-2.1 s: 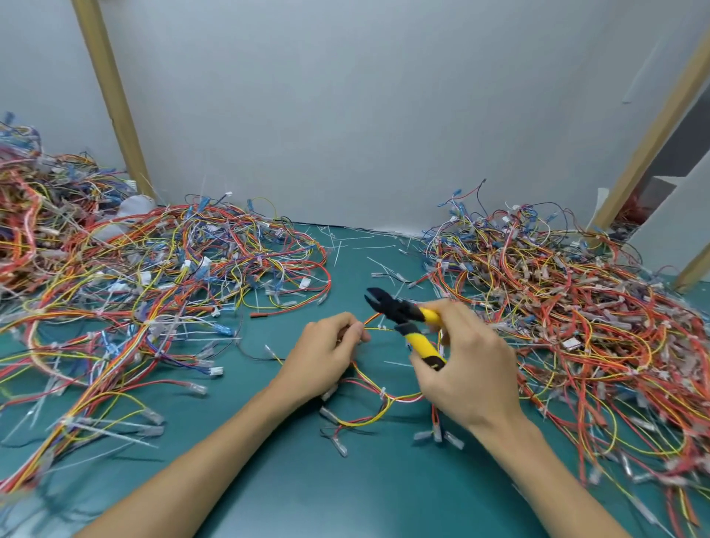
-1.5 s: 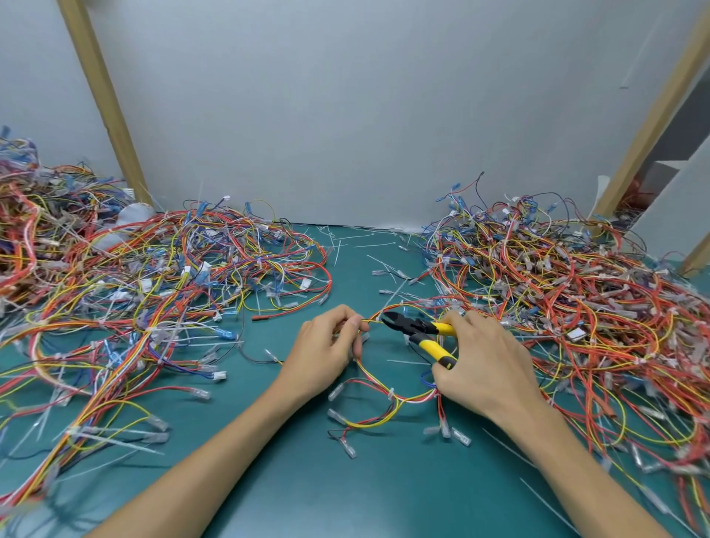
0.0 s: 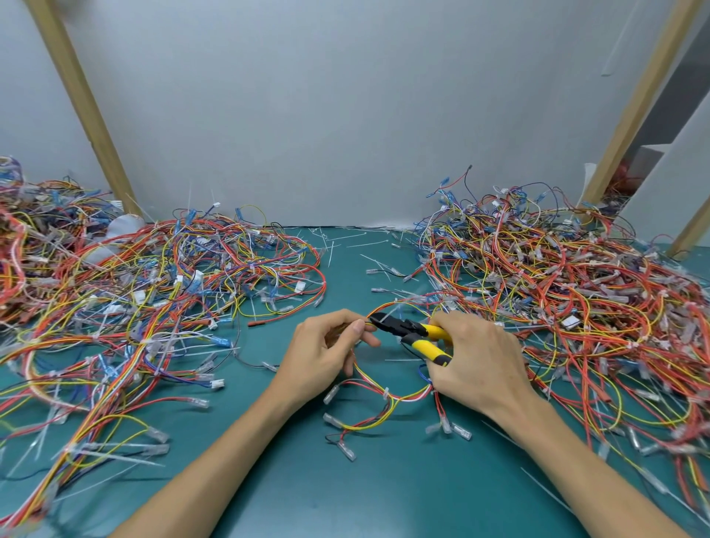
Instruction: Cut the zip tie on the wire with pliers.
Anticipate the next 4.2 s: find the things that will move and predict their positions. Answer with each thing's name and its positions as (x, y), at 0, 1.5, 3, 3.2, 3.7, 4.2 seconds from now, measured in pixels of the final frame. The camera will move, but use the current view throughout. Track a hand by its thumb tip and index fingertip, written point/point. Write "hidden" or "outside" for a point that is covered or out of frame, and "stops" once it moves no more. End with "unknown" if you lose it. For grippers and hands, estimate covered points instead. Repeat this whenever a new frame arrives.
yellow and black cutting pliers: (419, 336) (414, 334) (419, 341) (425, 343) (441, 350) (414, 334)
red and yellow wire harness: (388, 380) (385, 380) (384, 382) (386, 384) (398, 395) (390, 386)
left hand: (359, 322)/(372, 333) (359, 323)/(371, 337) (365, 334)/(371, 342) (369, 329)/(375, 345) (378, 333)/(384, 354) (362, 323)/(376, 343)
right hand: (428, 357)/(438, 345) (426, 358)/(428, 331) (429, 363)/(437, 354) (433, 366)/(433, 356) (430, 343)/(437, 366) (407, 345)/(408, 321)

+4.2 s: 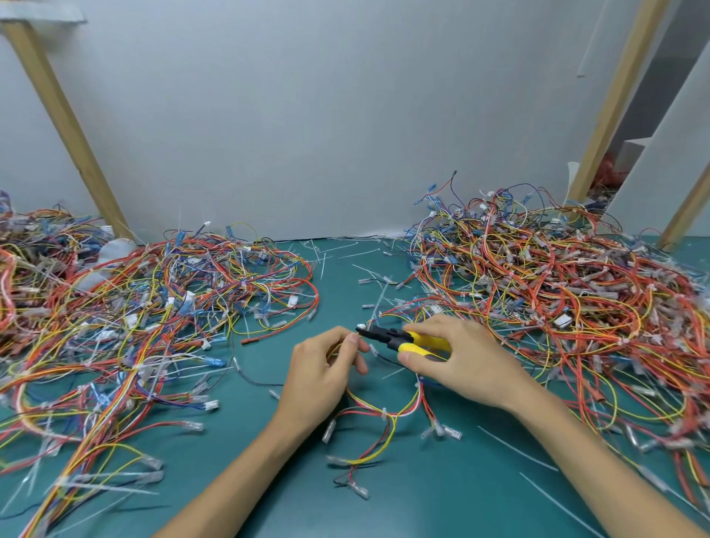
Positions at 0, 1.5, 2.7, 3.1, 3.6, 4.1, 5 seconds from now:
yellow and black cutting pliers: (406, 343) (405, 340) (415, 357) (415, 358) (412, 358) (408, 357) (405, 358)
red and yellow wire harness: (384, 397) (381, 395) (372, 405) stops
left hand: (353, 334)/(368, 355) (345, 333)/(363, 340) (353, 330)/(369, 343) (351, 331)/(366, 346) stops
right hand: (399, 354)/(400, 330) (401, 350)/(413, 338) (405, 347)/(413, 381) (409, 330)/(412, 384) (401, 337)/(413, 379) (401, 337)/(420, 381) (399, 338)/(427, 386)

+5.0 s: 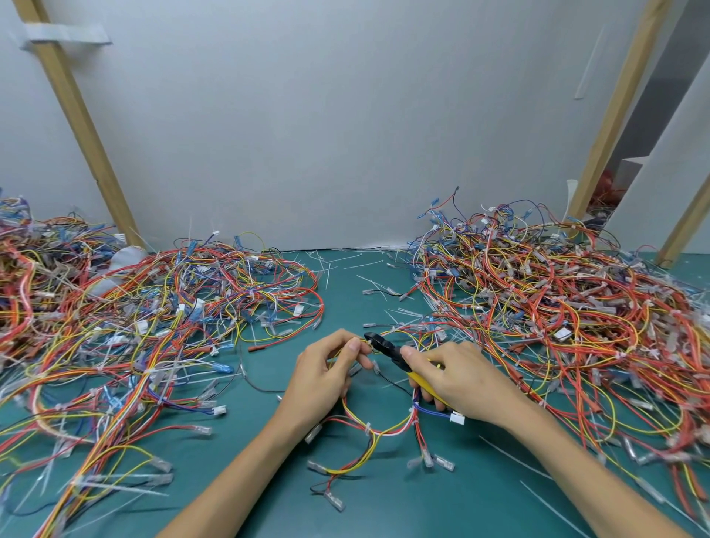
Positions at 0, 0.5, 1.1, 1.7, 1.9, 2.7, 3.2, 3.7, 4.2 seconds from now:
yellow and black cutting pliers: (408, 367) (409, 368) (409, 369) (411, 367) (411, 363) (481, 315) (491, 313) (494, 318) (498, 320)
red and yellow wire harness: (374, 410) (375, 411) (375, 411) (376, 411) (375, 410) (376, 408) (357, 408) (382, 402) (362, 413)
left hand: (356, 339)/(368, 353) (356, 339)/(368, 353) (357, 338)/(369, 353) (354, 338)/(368, 351) (353, 337)/(369, 348) (336, 327)/(349, 338) (321, 325)/(330, 321) (416, 393)/(396, 382) (381, 407)/(399, 391)
right hand: (403, 347)/(430, 395) (403, 347)/(430, 395) (402, 347)/(430, 393) (404, 345)/(429, 392) (406, 340)/(427, 387) (490, 299)/(450, 309) (499, 301)/(458, 300) (504, 304)/(459, 309) (506, 304)/(460, 309)

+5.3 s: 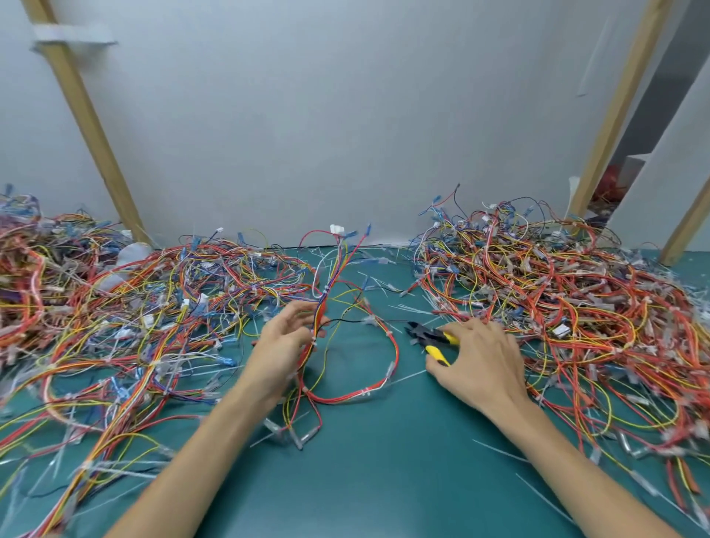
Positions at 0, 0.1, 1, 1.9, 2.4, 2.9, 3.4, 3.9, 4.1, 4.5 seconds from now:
yellow and black cutting pliers: (442, 344) (439, 343) (440, 358) stops
red and yellow wire harness: (331, 355) (327, 354) (325, 358) (368, 375) (368, 376) (368, 379) (356, 385) (334, 391) (336, 391) (346, 386)
left hand: (306, 341)/(323, 312) (303, 337)/(317, 309) (302, 289)/(300, 290) (334, 331)/(341, 311) (335, 333)/(345, 313) (335, 334)/(346, 313) (322, 323)/(330, 298) (319, 317)/(321, 310) (325, 321)/(322, 319) (340, 321)/(332, 316)
right hand: (425, 350)/(443, 320) (423, 348)/(441, 324) (391, 350)/(399, 353) (441, 325)/(437, 301) (438, 328)/(434, 300) (435, 328)/(429, 301) (414, 332)/(410, 331) (327, 431)/(327, 393) (330, 429)/(324, 398) (340, 414)/(331, 374)

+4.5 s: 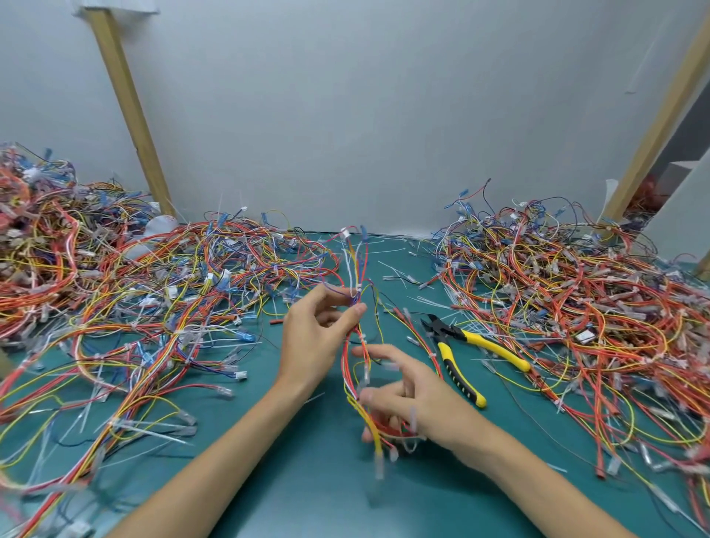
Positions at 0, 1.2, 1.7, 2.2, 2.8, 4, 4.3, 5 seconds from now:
red and yellow wire harness: (364, 372) (464, 346) (455, 362) (422, 350) (434, 356) (409, 390) stops
left hand: (362, 306)/(354, 301) (449, 423)/(467, 407) (412, 411)/(428, 397) (366, 329)/(358, 312) (368, 324)/(358, 303) (333, 302)/(361, 303) (333, 306)/(362, 308) (349, 322)/(369, 310)
right hand: (357, 398)/(350, 358) (451, 320)/(437, 268) (466, 312)/(457, 265) (458, 318)/(453, 292) (487, 330)/(480, 284) (446, 338)/(432, 307) (448, 335)/(432, 297) (457, 327)/(452, 283)

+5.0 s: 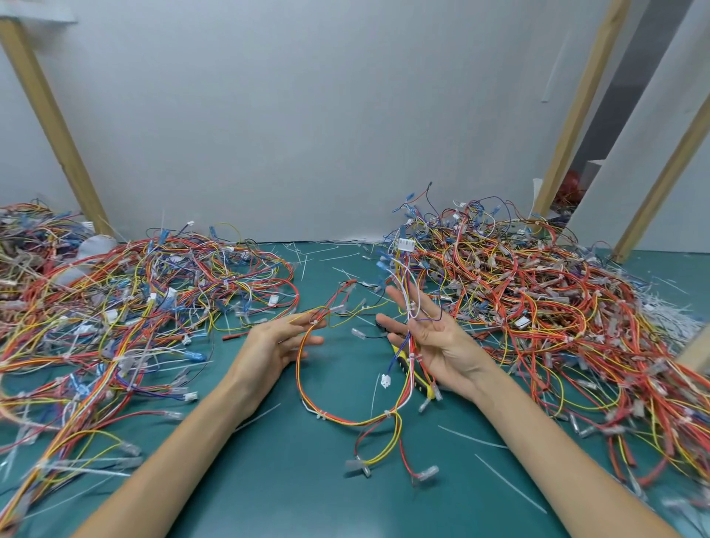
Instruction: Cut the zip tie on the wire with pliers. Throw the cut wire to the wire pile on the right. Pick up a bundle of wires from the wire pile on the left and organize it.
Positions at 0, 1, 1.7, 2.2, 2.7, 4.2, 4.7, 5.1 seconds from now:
red and yellow wire harness: (366, 388) (375, 380) (385, 375) (443, 344) (515, 162) hidden hidden hidden
left hand: (301, 330)/(321, 316) (312, 341)/(327, 319) (318, 349)/(321, 320) (379, 378)/(384, 364) (531, 328)/(540, 266) (307, 343)/(318, 332) (188, 284)/(194, 273) (151, 320)/(139, 317)
right hand: (404, 325)/(397, 283) (418, 308)/(414, 281) (429, 294)/(415, 279) (457, 253)/(436, 248) (521, 93)/(531, 53) (329, 350)/(321, 322) stops

